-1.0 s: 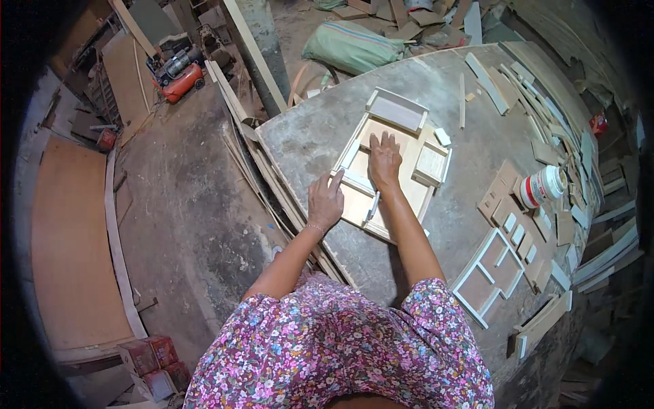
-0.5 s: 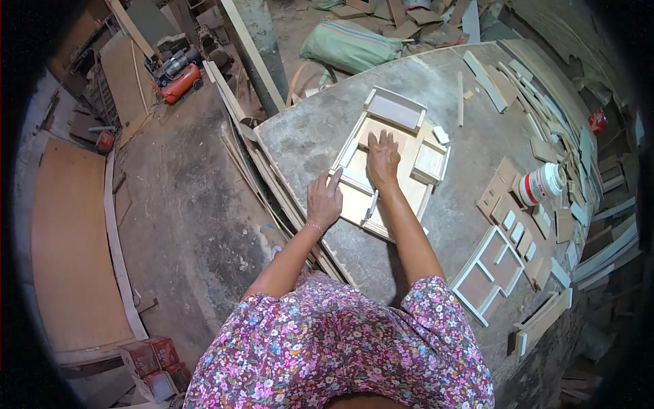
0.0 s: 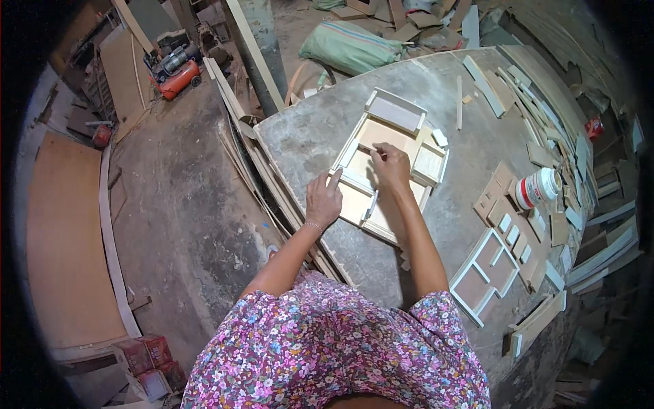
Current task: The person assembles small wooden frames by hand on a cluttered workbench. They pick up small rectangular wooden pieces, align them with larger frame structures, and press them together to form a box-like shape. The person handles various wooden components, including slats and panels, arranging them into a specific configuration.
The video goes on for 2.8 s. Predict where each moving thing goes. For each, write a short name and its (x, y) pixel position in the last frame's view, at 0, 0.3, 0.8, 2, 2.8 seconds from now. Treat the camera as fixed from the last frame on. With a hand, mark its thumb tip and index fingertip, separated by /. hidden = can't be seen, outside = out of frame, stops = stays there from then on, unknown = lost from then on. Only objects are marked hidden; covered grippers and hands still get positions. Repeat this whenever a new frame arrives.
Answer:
right hand: (374, 153)/(375, 147) (367, 173)/(367, 173) (366, 181)/(366, 178) (364, 179)/(364, 175) (355, 170)/(359, 152)

